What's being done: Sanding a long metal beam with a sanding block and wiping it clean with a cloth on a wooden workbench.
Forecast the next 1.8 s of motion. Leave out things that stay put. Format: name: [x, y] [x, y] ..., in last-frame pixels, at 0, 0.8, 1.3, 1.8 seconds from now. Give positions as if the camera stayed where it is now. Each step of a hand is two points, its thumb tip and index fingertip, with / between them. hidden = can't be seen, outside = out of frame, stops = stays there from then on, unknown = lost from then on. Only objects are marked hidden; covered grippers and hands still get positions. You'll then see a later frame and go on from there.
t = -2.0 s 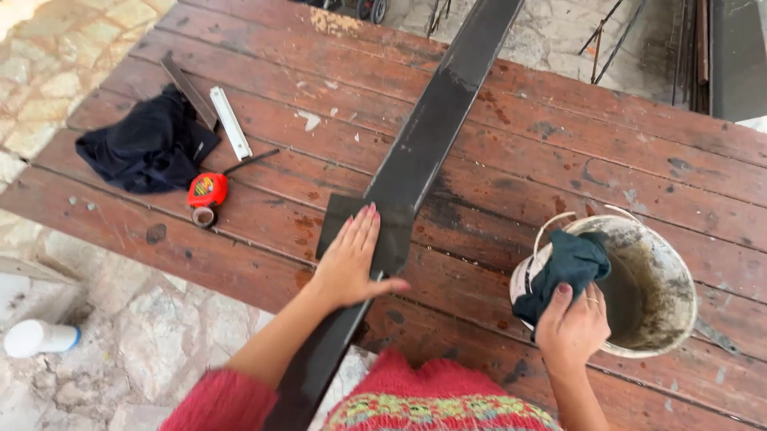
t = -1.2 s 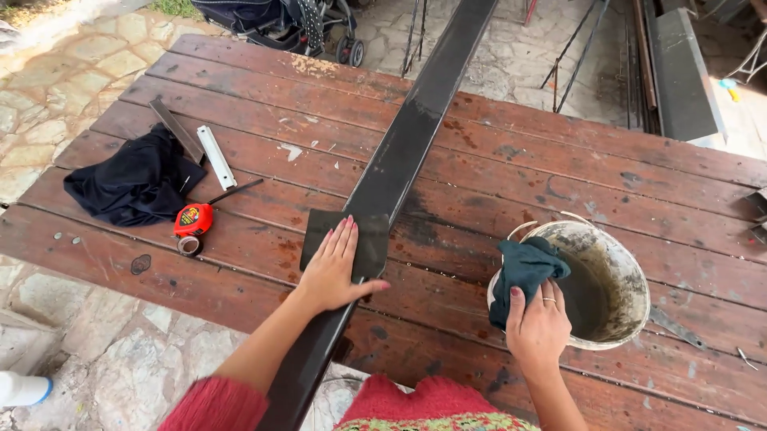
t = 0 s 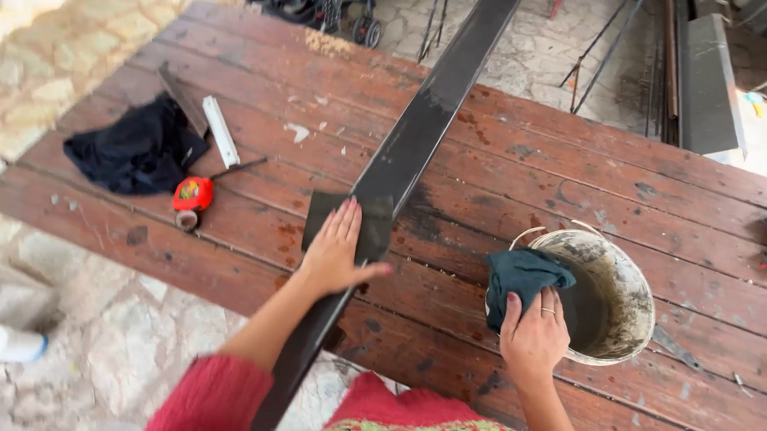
dark sandpaper sheet: [348, 225] [345, 244] [341, 224] [338, 255]
left hand: [388, 270]/[356, 207] [390, 295]/[355, 223] [390, 265]/[349, 203] [387, 305]/[347, 235]

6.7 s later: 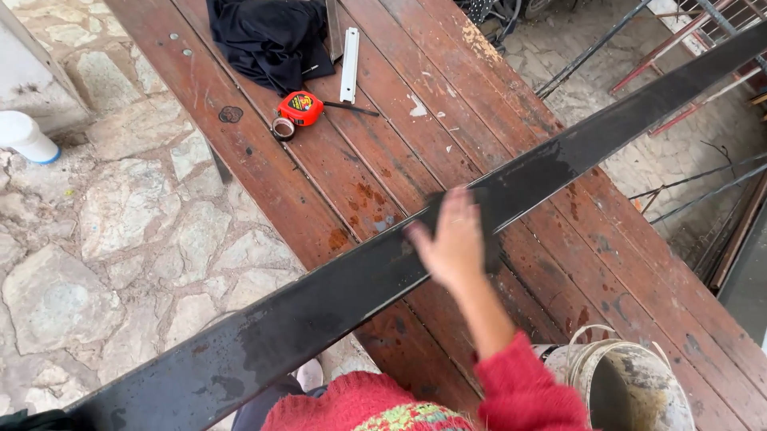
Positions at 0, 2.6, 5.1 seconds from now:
dark sandpaper sheet: [461, 230] [410, 294] [361, 332]
right hand: [407, 228]/[451, 192] [345, 327]/[376, 259] [320, 378]/[334, 293]

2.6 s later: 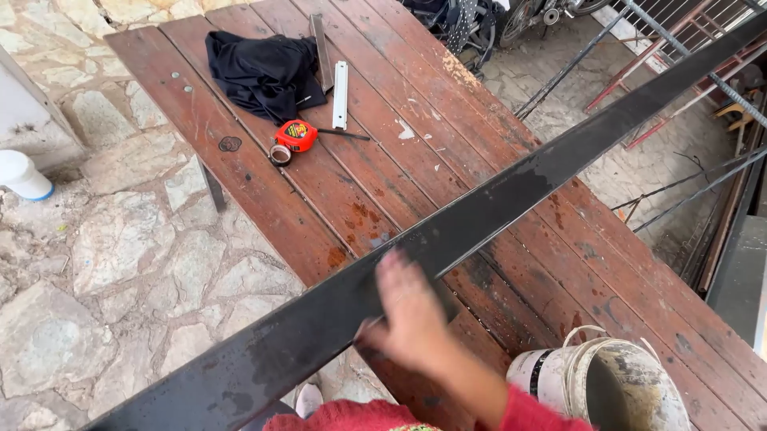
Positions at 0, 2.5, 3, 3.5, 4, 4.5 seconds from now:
dark sandpaper sheet: [415, 293] [371, 330] [435, 279] [365, 303] [380, 297] [392, 291]
right hand: [356, 326]/[381, 262] [335, 374]/[344, 295] [379, 307]/[405, 249] [321, 392]/[313, 306] [329, 339]/[343, 269] [332, 343]/[351, 267]

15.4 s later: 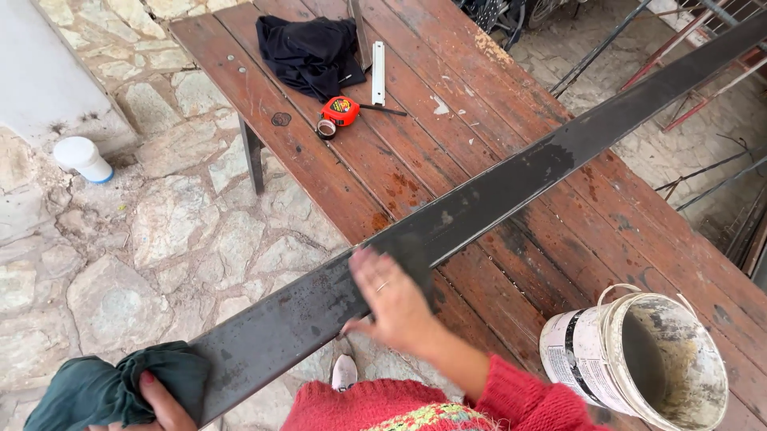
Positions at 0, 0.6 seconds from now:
dark sandpaper sheet: [395, 275] [348, 303]
left hand: [146, 376]/[96, 417] [152, 362]/[113, 380]
right hand: [345, 323]/[352, 258] [293, 338]/[325, 262]

